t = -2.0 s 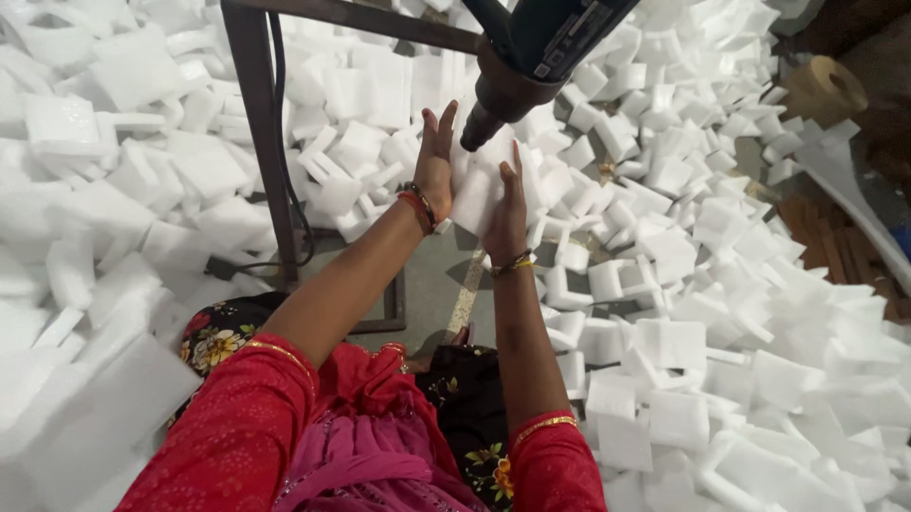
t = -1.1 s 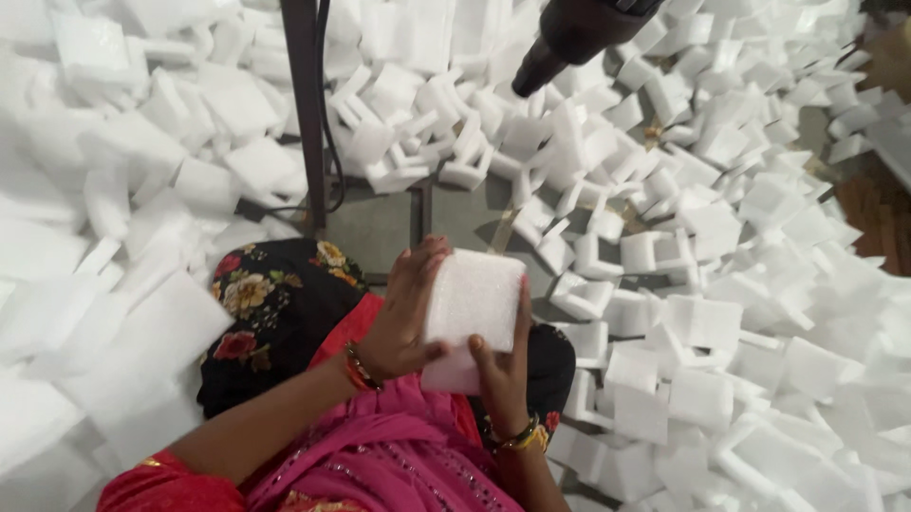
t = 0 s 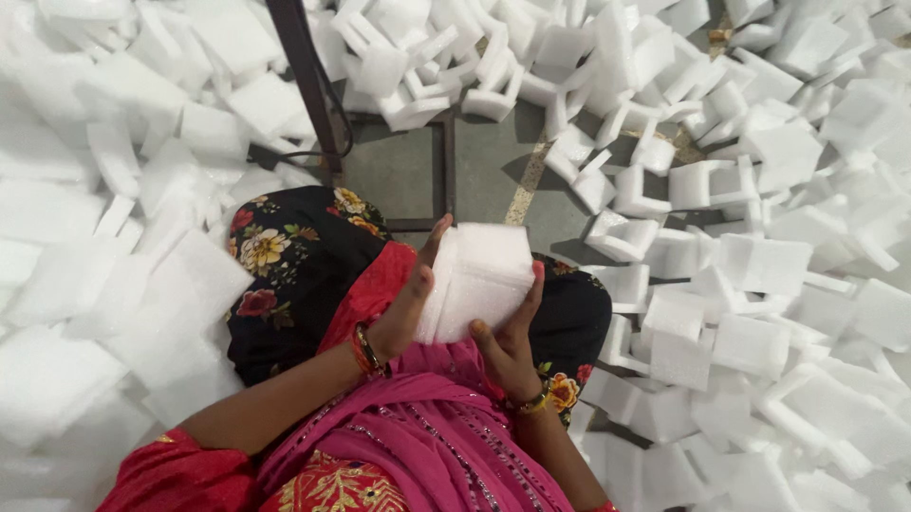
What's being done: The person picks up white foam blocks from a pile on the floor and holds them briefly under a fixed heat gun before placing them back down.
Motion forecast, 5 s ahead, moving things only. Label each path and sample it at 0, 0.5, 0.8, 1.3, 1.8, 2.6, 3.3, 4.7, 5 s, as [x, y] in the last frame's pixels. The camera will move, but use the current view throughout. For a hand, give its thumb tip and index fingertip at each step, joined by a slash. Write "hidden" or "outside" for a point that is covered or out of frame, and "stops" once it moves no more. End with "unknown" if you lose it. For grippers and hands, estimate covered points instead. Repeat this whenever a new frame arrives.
white foam corner assembly: [477, 280] [543, 49] [543, 43] [512, 211] [441, 283] [419, 313] [428, 285] [418, 370] [421, 376]
left hand: [427, 264]/[445, 216] outside/[531, 6] outside [454, 216]/[469, 168] [427, 341]/[397, 260] [395, 274]/[444, 287] [391, 264]/[429, 257] [370, 295]/[438, 310] [370, 303]/[439, 318]
right hand: [472, 320]/[537, 262] [559, 55]/[599, 12] [564, 33]/outside [492, 261]/[569, 215] [441, 339]/[472, 317] [458, 307]/[477, 265] [459, 293]/[467, 250] [471, 373]/[466, 327] [464, 376]/[465, 328]

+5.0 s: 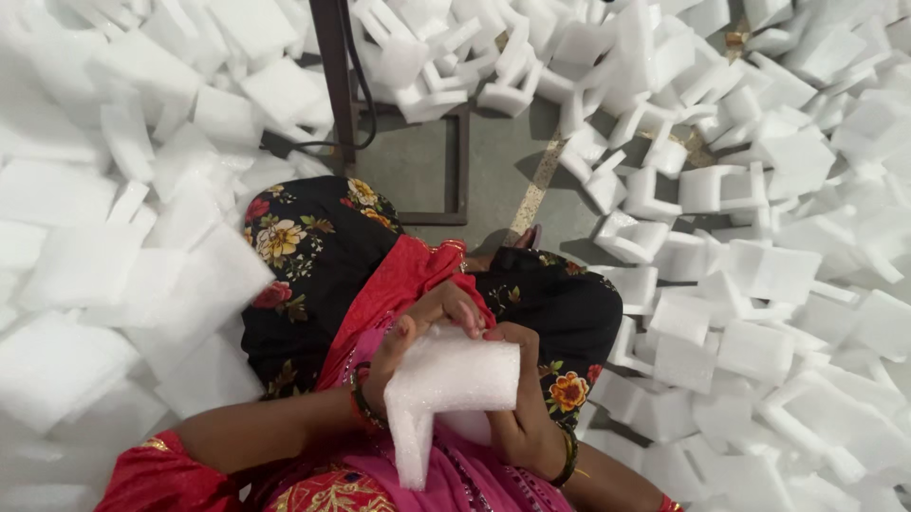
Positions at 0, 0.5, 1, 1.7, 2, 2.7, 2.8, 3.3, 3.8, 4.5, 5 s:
white foam corner assembly: [448, 391] [459, 362] [482, 284] hidden hidden hidden hidden hidden hidden hidden hidden
flat white foam square: hidden hidden hidden hidden hidden [337, 257] [362, 254] [444, 260] [397, 288] [424, 279] [438, 263]
L-shaped white foam piece: hidden hidden hidden [431, 102] [431, 102] [435, 122] [458, 165] [499, 306] [452, 294] [466, 320] [474, 322]
left hand: [403, 318]/[471, 333] [439, 273]/[472, 295] [469, 322]/[443, 216] [343, 174]/[345, 157] [286, 147]/[292, 140] [339, 257]/[315, 229] [355, 247]/[352, 230] [431, 263]/[443, 251] [380, 239]/[427, 250] [415, 297]/[431, 295] [418, 257]/[463, 259]
right hand: [489, 388]/[493, 339] [491, 359]/[496, 307] [538, 319]/[537, 274] [730, 344]/[748, 322] [661, 324]/[659, 310] [436, 127]/[458, 126] [472, 166]/[489, 166] [498, 349]/[496, 351] [453, 331]/[486, 309] [452, 357]/[464, 345] [454, 356]/[484, 327]

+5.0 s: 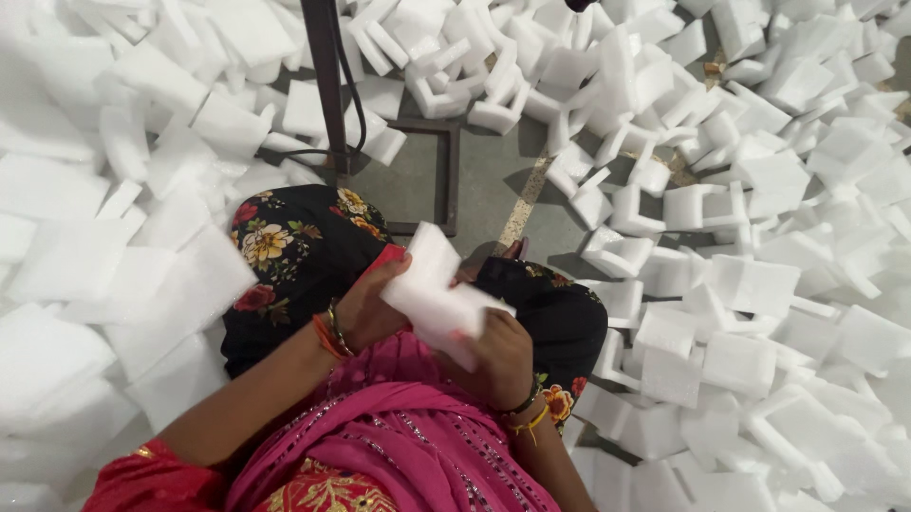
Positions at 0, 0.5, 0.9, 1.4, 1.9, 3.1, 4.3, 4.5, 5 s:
flat white foam square: [424, 263] [444, 287] [438, 284] [490, 155] [535, 77] [415, 297] [541, 38] [535, 96] [455, 239]
L-shaped white foam piece: [458, 316] [489, 310] [488, 309] [520, 184] [566, 112] [460, 298] [580, 50] [577, 98] [488, 244]
left hand: [405, 256]/[449, 261] [437, 293]/[449, 245] [430, 296]/[445, 242] [459, 126]/[498, 100] [524, 21]/outside [430, 309]/[426, 249] outside [519, 41]/[526, 27] [463, 253]/[451, 198]
right hand: [439, 352]/[467, 320] [467, 348]/[551, 298] [469, 346]/[546, 295] [532, 178]/[569, 136] [600, 84]/[623, 37] [439, 340]/[517, 271] [590, 33]/outside [567, 101]/[640, 48] [473, 277]/[529, 247]

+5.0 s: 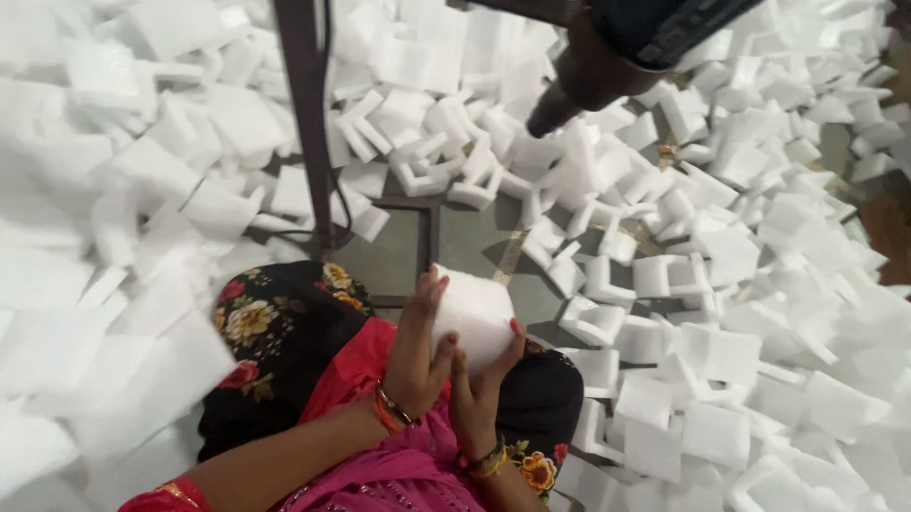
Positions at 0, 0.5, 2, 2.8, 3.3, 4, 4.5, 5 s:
flat white foam square: [444, 313] [443, 328] [428, 388] hidden hidden hidden hidden hidden
L-shaped white foam piece: [475, 319] [473, 330] [462, 391] hidden hidden hidden hidden hidden
L-shaped white foam piece: [364, 218] [364, 218] [364, 218] [364, 218] [419, 281] [390, 371] [402, 340] [452, 343]
left hand: [452, 328]/[441, 277] [426, 337]/[427, 307] [437, 363]/[447, 348] [214, 380]/[217, 372] [275, 372]/[263, 352] [400, 369]/[403, 353] [386, 360]/[382, 335] [309, 360]/[299, 335]
right hand: [461, 349]/[514, 320] [440, 370]/[491, 339] [482, 378]/[476, 360] [383, 254]/[395, 223] [432, 318]/[444, 299] [434, 406]/[440, 369] [449, 388]/[451, 355] [471, 367]/[472, 339]

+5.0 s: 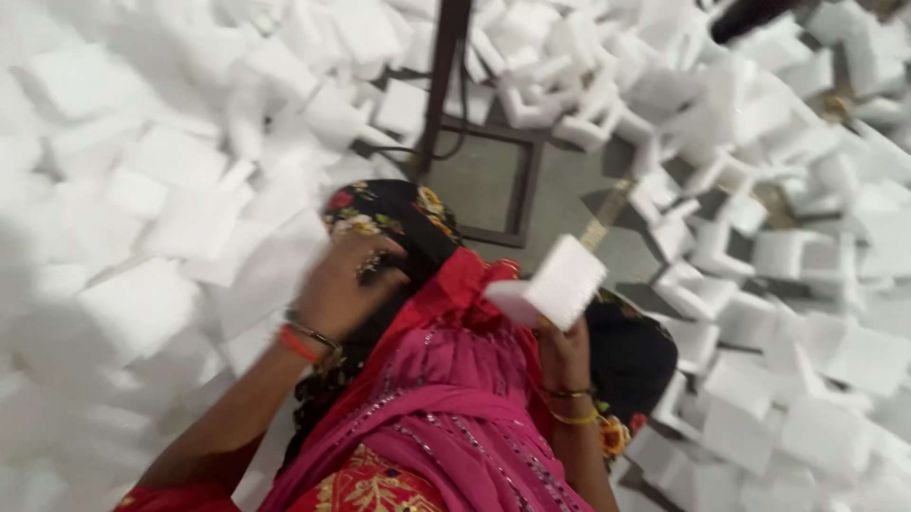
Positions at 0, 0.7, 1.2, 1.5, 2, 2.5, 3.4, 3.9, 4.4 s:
L-shaped white foam piece: [552, 287] [527, 313] [569, 329] [538, 376] [612, 334] [546, 330] [549, 277] [450, 229] [450, 235]
flat white foam square: hidden [327, 222] [511, 303] [506, 305] [497, 309] [472, 320] [491, 260] [401, 218] [399, 225]
flat white foam square: hidden hidden hidden hidden hidden [467, 277] [489, 214] stops
left hand: [395, 281]/[388, 256] [332, 205]/[325, 194] [479, 362]/[512, 287] [520, 309]/[541, 344] [503, 335]/[515, 254] [500, 376]/[510, 280] [496, 288]/[501, 246] [394, 223]/[410, 222] [392, 228]/[408, 228]
right hand: [550, 321]/[555, 294] [560, 312]/[552, 291] [528, 344]/[612, 320] [520, 411]/[537, 390] [585, 344]/[650, 305] [506, 343]/[531, 305] [533, 278]/[559, 271] [484, 207]/[448, 214] [495, 215]/[456, 225]

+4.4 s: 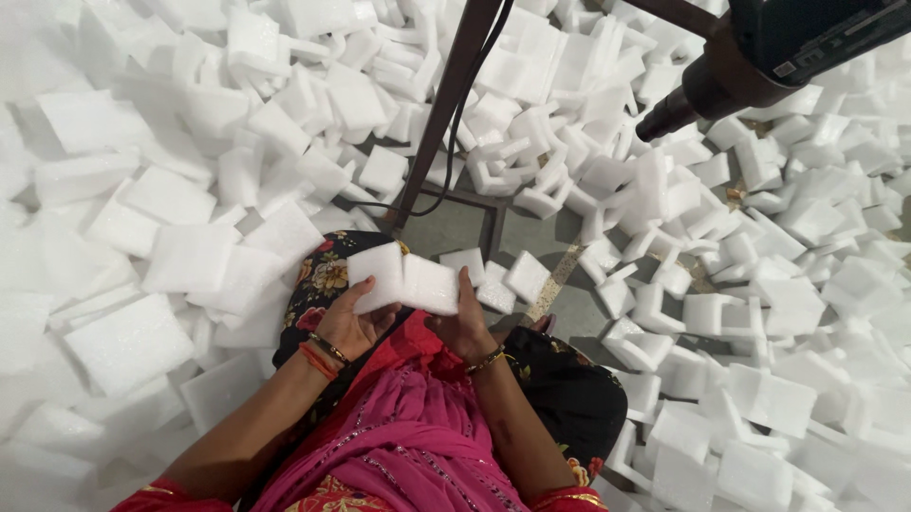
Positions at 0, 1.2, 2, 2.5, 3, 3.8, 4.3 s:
L-shaped white foam piece: [428, 284] [385, 266] [387, 257] [393, 256] hidden hidden hidden
flat white foam square: [376, 277] [317, 256] [323, 245] [339, 246] [399, 287] hidden hidden
left hand: [370, 280]/[385, 281] [301, 261]/[339, 256] [314, 253]/[345, 252] [323, 252]/[356, 253] [389, 272]/[388, 265] [235, 268]/[199, 226] [217, 293]/[197, 272]
right hand: [466, 269]/[430, 278] [417, 278]/[401, 278] [419, 272]/[405, 274] [423, 271]/[408, 267] [443, 302]/[428, 294] [511, 293]/[515, 283] [511, 314]/[520, 292]

